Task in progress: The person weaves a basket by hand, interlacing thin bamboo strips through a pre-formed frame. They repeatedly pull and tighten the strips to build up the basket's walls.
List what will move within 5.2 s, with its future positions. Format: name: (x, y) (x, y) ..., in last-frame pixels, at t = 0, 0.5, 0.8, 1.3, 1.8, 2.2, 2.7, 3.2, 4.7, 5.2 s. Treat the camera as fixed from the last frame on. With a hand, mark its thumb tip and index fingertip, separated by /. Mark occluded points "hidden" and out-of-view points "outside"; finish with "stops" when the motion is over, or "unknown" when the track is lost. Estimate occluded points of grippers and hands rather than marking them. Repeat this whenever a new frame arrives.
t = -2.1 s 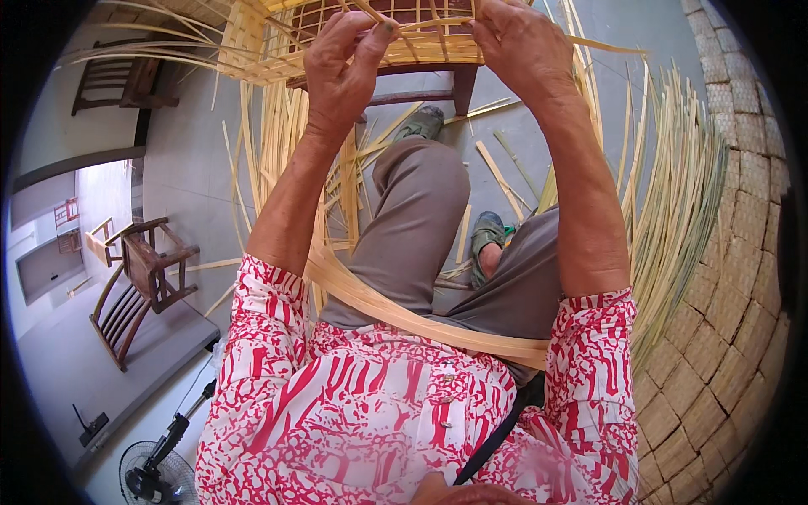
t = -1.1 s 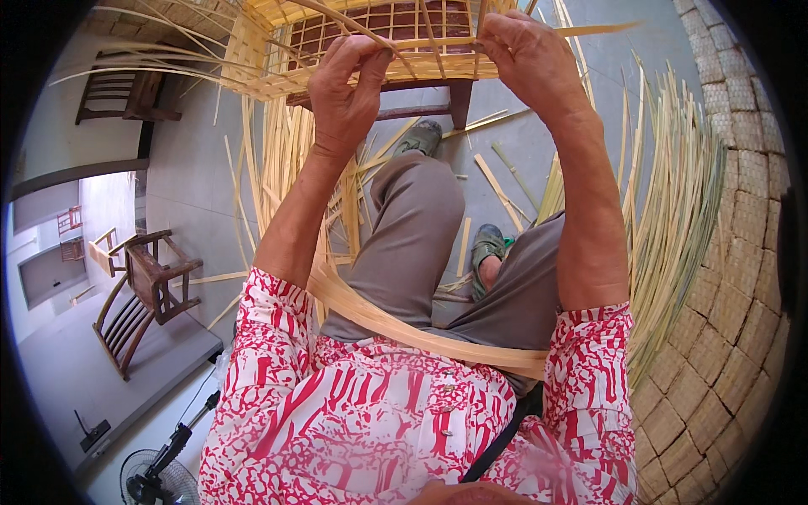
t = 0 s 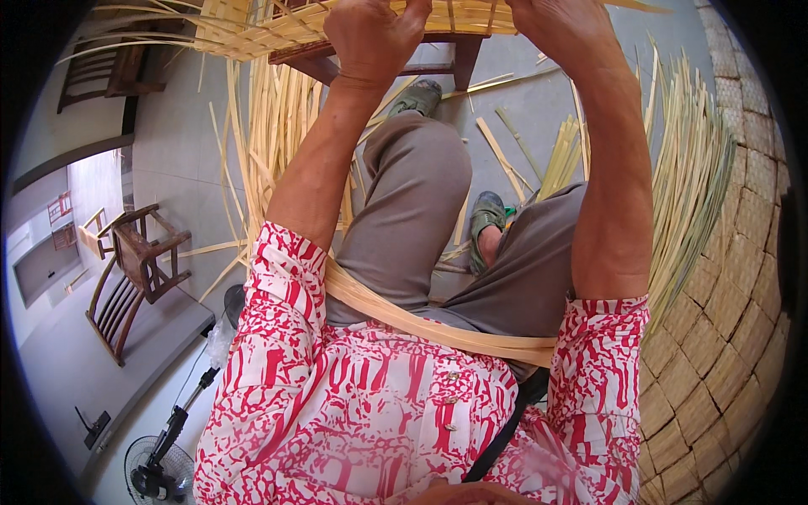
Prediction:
partly woven bamboo basket: (331, 18) (329, 21) (325, 18) (336, 15) (354, 15) (359, 12) (347, 12) (342, 12) outside outside
thin bamboo weaving strip: (606, 3) (621, 14) (615, 4) (568, 8) (550, 10) (549, 7) (564, 9) outside (549, 0) (579, 4)

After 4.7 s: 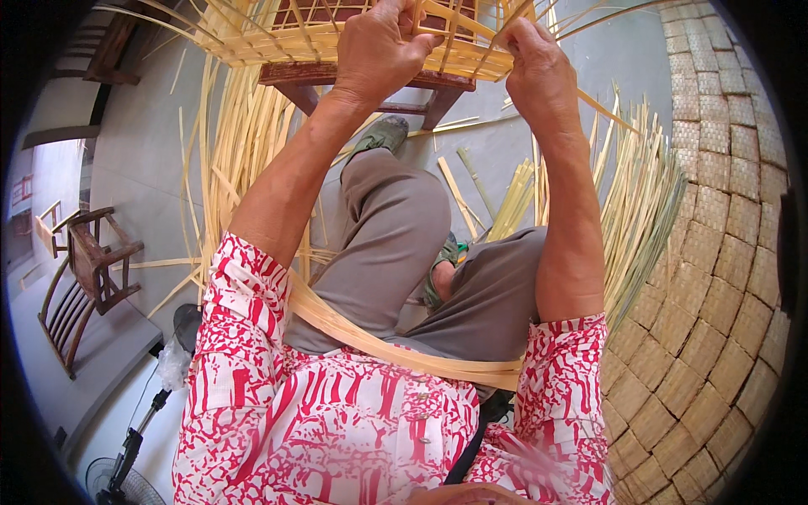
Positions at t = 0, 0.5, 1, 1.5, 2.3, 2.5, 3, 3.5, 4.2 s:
partly woven bamboo basket: (353, 25) (360, 18) (365, 15) (354, 42) (360, 51) (369, 45) (367, 44) (356, 16) (344, 44)
thin bamboo weaving strip: (530, 58) (559, 66) (529, 102) (550, 92) (532, 81) (539, 85) (546, 93) (547, 95) (524, 76)
left hand: (423, 33)/(420, 23) (432, 29)/(418, 22) (396, 37)/(424, 12) (393, 43)/(411, 30) (374, 111)/(424, 31) (383, 100)/(421, 27) (375, 35)/(395, 15) (381, 30)/(395, 8) (362, 96)/(370, 73)
right hand: (514, 44)/(509, 39) (568, 60)/(569, 52) (499, 74)/(494, 69) (502, 57)/(490, 47) (501, 57)/(493, 52) (490, 54)/(484, 52) (487, 48)/(481, 52) (476, 49)/(476, 46) (475, 60)/(480, 60)

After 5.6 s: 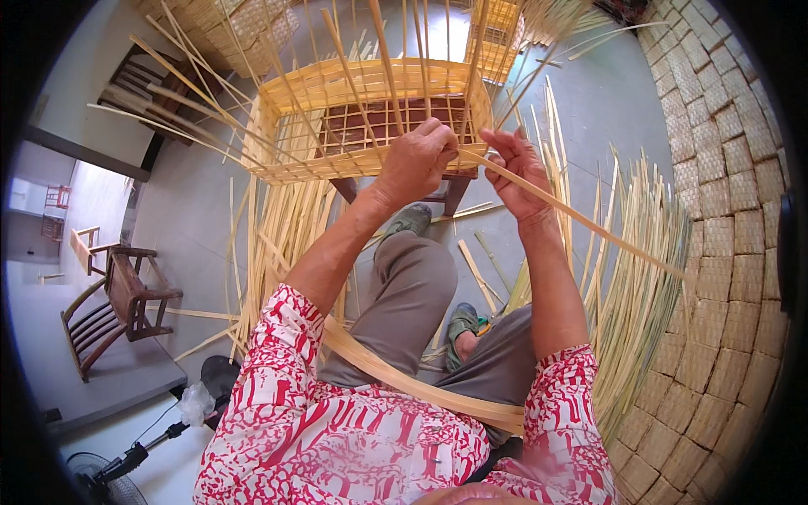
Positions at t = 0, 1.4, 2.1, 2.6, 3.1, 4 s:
partly woven bamboo basket: (364, 120) (360, 130) (356, 152) (379, 172) (374, 169) (372, 102)
thin bamboo weaving strip: (555, 205) (532, 168) (517, 168) (497, 172) (487, 154) (461, 125)
left hand: (451, 150)/(448, 146) (411, 144)/(411, 141) (408, 164)/(409, 158) (391, 197)/(397, 191) (387, 207)/(388, 198) (370, 171)/(364, 169)
right hand: (521, 131)/(502, 133) (472, 156)/(465, 143) (424, 165)/(426, 162) (412, 183)/(439, 179) (404, 193)/(426, 183) (434, 152)/(426, 149)

